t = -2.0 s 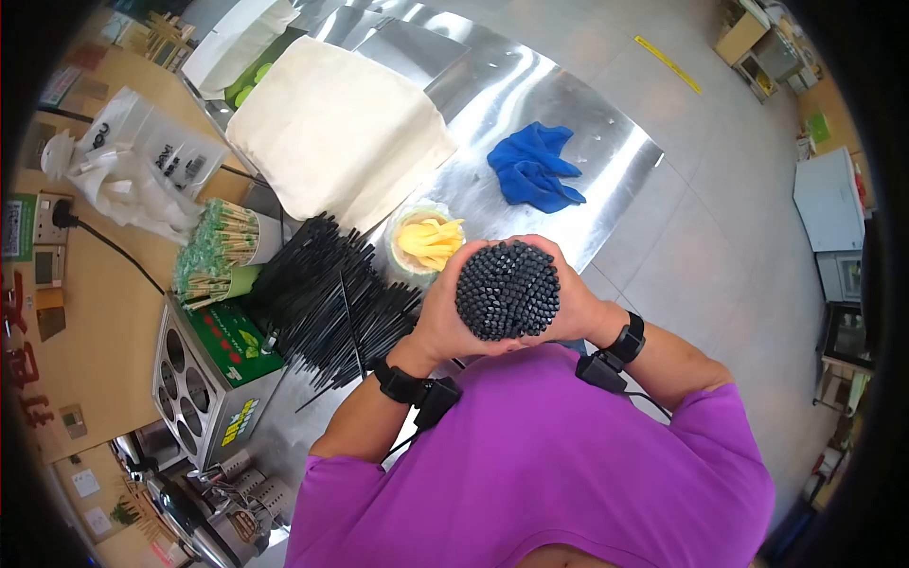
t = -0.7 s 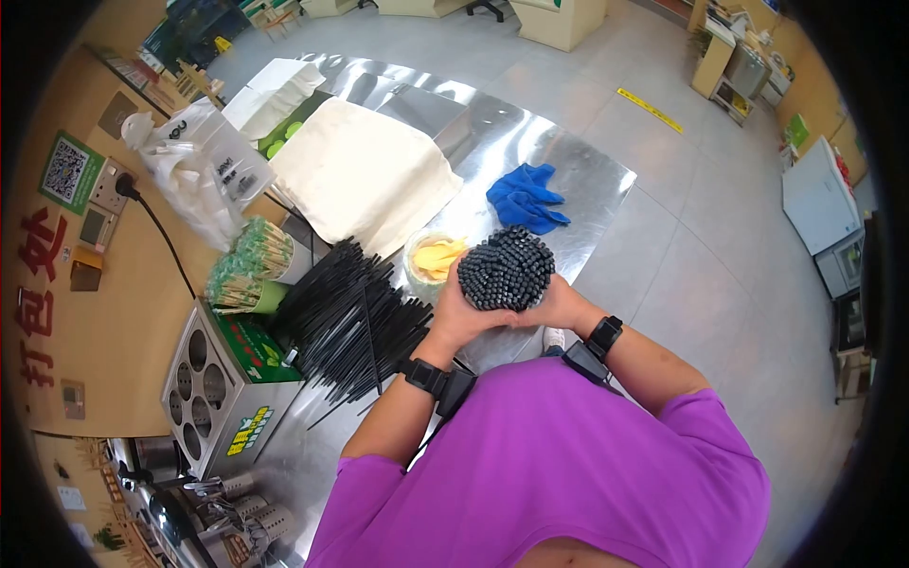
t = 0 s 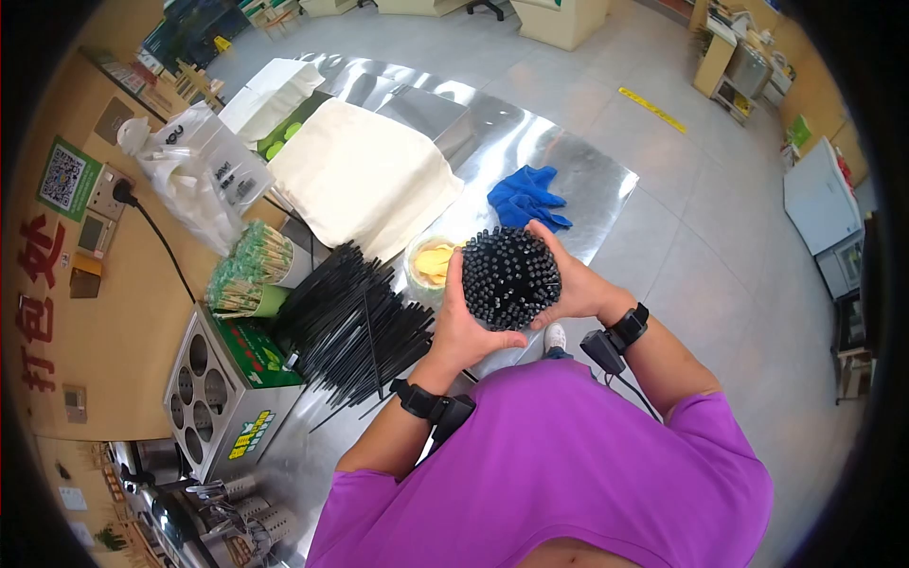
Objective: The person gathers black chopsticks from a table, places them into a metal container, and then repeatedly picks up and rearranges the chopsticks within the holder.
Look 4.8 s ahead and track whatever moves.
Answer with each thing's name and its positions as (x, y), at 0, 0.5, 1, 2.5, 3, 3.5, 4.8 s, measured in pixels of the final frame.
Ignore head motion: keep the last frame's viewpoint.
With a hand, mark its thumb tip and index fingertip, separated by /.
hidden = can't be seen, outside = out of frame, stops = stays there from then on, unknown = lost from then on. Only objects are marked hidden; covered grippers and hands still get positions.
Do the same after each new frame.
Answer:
left hand: (528, 348)/(455, 251) (525, 316)/(475, 249) (511, 308)/(471, 252) (508, 322)/(480, 241) (508, 318)/(479, 240) (508, 316)/(479, 241) (466, 315)/(450, 298)
right hand: (534, 330)/(533, 220) (519, 324)/(511, 224) (513, 314)/(516, 237) (514, 333)/(502, 237) (512, 324)/(498, 242) (510, 318)/(503, 249) (525, 337)/(536, 259)

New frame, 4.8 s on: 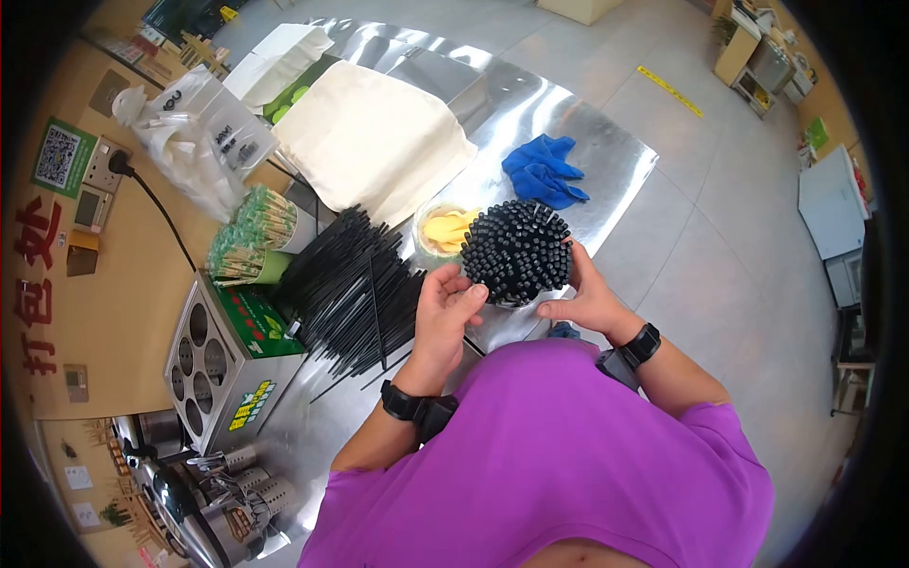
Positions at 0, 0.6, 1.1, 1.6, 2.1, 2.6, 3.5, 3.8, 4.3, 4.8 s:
large bundle of black chopsticks: (516, 251) (516, 254) (517, 255) (517, 255) (513, 259) (445, 326) (246, 488) (230, 483) stops
perforated metal chopstick holder: (514, 294) (514, 298) (516, 299) (517, 300) (489, 319) (463, 337) (273, 481) (272, 461) stops
left hand: (477, 287)/(461, 268) (485, 302)/(471, 298) (486, 304)/(476, 301) (493, 317)/(478, 294) (520, 321)/(500, 252) (475, 353)/(423, 293) (268, 474)/(259, 492) (289, 453)/(287, 463) (189, 349)/(191, 354) (191, 350)/(195, 355)
right hand: (538, 314)/(553, 231) (544, 307)/(568, 222) (545, 307)/(567, 222) (543, 320)/(566, 227) (526, 316)/(507, 274) (478, 356)/(455, 325) (384, 428)/(369, 410) (439, 367)/(433, 351) (463, 361)/(462, 344) (474, 371)/(469, 366)

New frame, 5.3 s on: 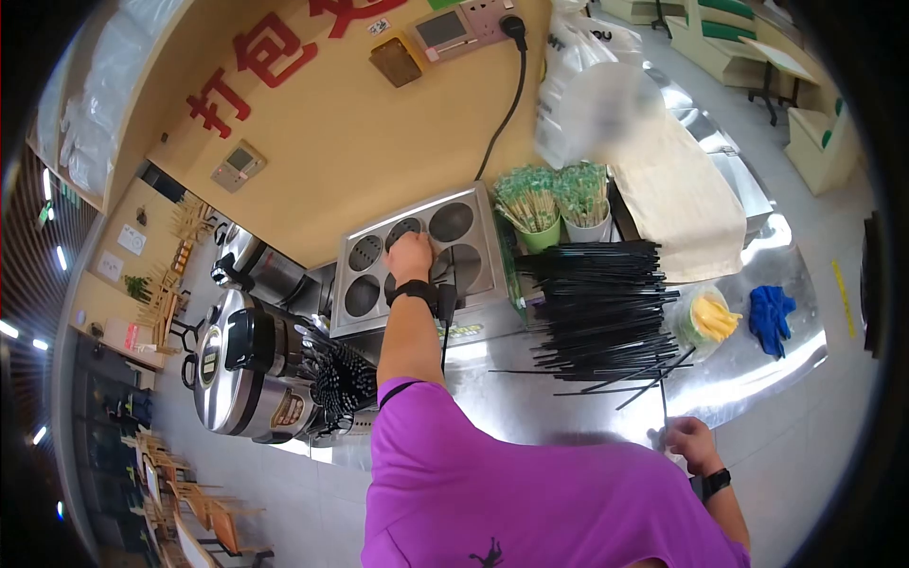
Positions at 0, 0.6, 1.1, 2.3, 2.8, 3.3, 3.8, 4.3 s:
perforated metal chopstick holder: (365, 253) (366, 249) (367, 250) (361, 214) (504, 410) (492, 412) stops
small bunch of black chopsticks: hidden hidden hidden hidden hidden (647, 390) (633, 385) (604, 382)
left hand: (423, 235)/(419, 243) (377, 255)/(366, 259) (379, 249)/(369, 259) (363, 236)/(344, 241) (521, 434)/(506, 436) (580, 438)/(567, 433) (633, 398)/(636, 386) (597, 386)/(600, 369)
right hand: (670, 437)/(667, 436) (665, 430)/(667, 422) (665, 431)/(666, 424) (656, 431)/(658, 431) (660, 422)/(663, 399) (708, 392)/(710, 372) (700, 382)/(712, 363) (699, 378)/(711, 363)

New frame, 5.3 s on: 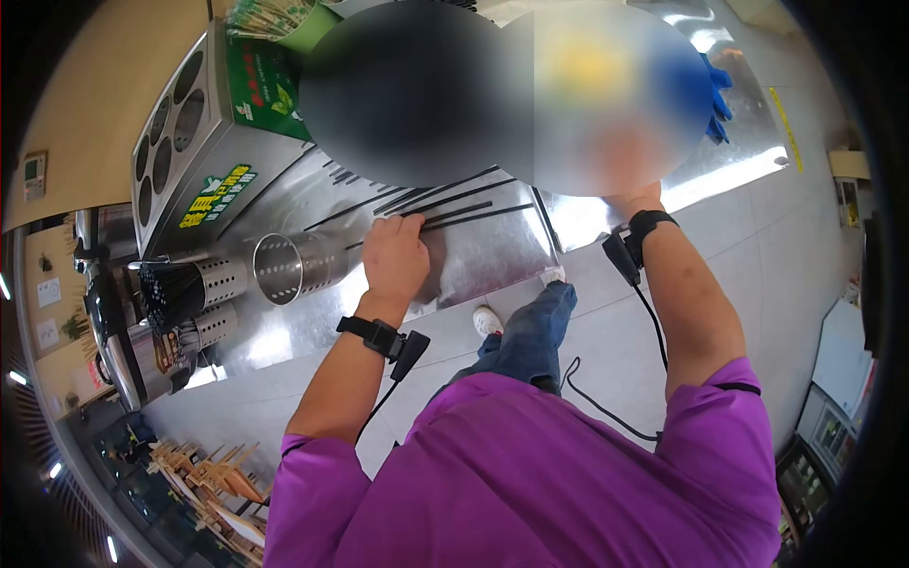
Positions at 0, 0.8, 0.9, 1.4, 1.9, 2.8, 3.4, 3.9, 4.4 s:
small bunch of black chopsticks: (423, 217) (423, 213) (290, 237) (261, 250) (259, 236) stops
small bunch of black chopsticks: hidden hidden hidden hidden (444, 195) (474, 211) (453, 202) (435, 202) (218, 305)
left hand: (414, 240)/(420, 224) (413, 230)/(421, 209) (295, 239)/(292, 219) (277, 253)/(273, 252) (383, 232)/(372, 216) (454, 229)/(458, 218) (448, 209)/(450, 190) (425, 215)/(429, 190) (231, 290)/(222, 290)

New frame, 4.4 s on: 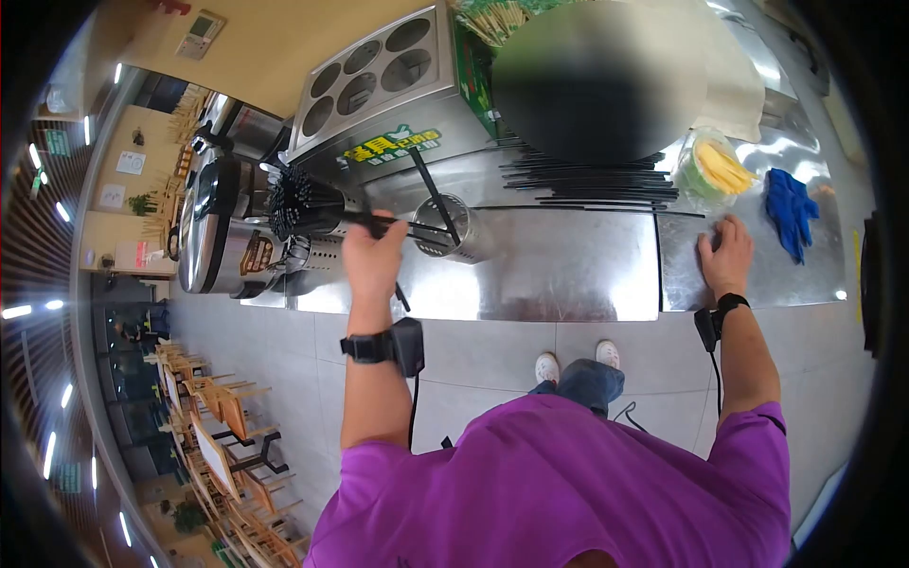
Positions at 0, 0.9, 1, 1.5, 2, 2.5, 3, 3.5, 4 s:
small bunch of black chopsticks: (388, 227) (394, 205) (407, 200) (420, 187) hidden hidden hidden hidden hidden
small bunch of black chopsticks: hidden hidden hidden (544, 204) (537, 215) (635, 218) (634, 229) (630, 184) (419, 198)
left hand: (403, 222)/(391, 218) (398, 182)/(394, 180) (420, 189)/(414, 187) (434, 195)/(381, 184) (541, 218)/(547, 212) (648, 220)/(648, 219) (658, 236)/(656, 224) (629, 190)/(634, 161) (433, 213)/(404, 191)

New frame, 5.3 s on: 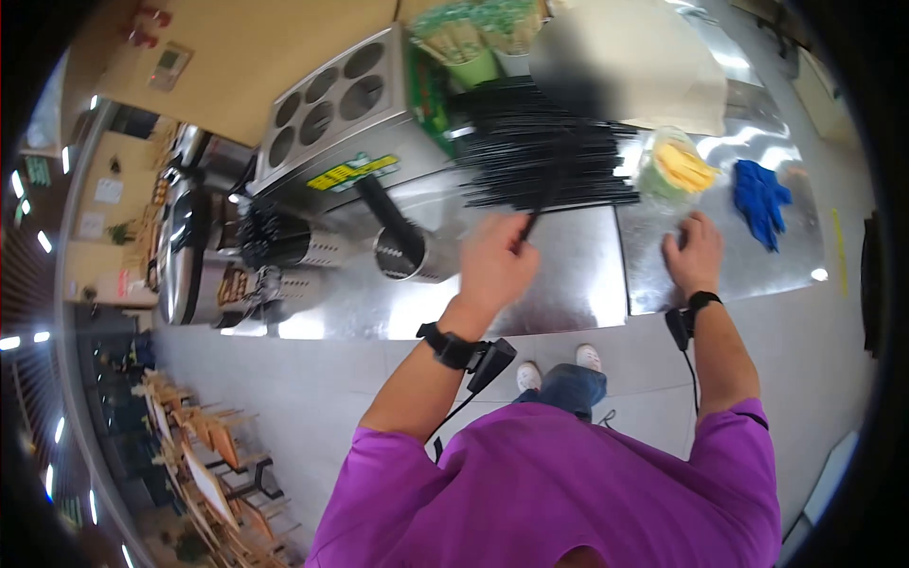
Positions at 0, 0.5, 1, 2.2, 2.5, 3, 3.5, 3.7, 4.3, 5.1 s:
small bunch of black chopsticks: (538, 210) (366, 224) (384, 223) hidden hidden hidden hidden hidden hidden hidden
small bunch of black chopsticks: hidden hidden (566, 209) (577, 249) (577, 235) (574, 240) (505, 189) (350, 244) (419, 237) (429, 236)
single black chopstick: hidden hidden hidden hidden hidden (601, 257) (590, 224) stops
left hand: (517, 243)/(524, 223) (389, 244)/(379, 247) (391, 235)/(374, 233) (539, 249)/(543, 241) (539, 248)/(542, 238) (544, 246)/(548, 237) (535, 227)/(525, 214) (422, 227)/(413, 223) (410, 263)/(395, 258) (372, 301)/(348, 312)
right hand: (674, 238)/(686, 226) (673, 237)/(685, 226) (676, 238)/(688, 226) (675, 238)/(689, 227) (675, 238)/(689, 226) (674, 238)/(688, 227) (673, 239)/(686, 227) (674, 238)/(686, 226) (675, 237)/(688, 226) (627, 245)/(630, 229)

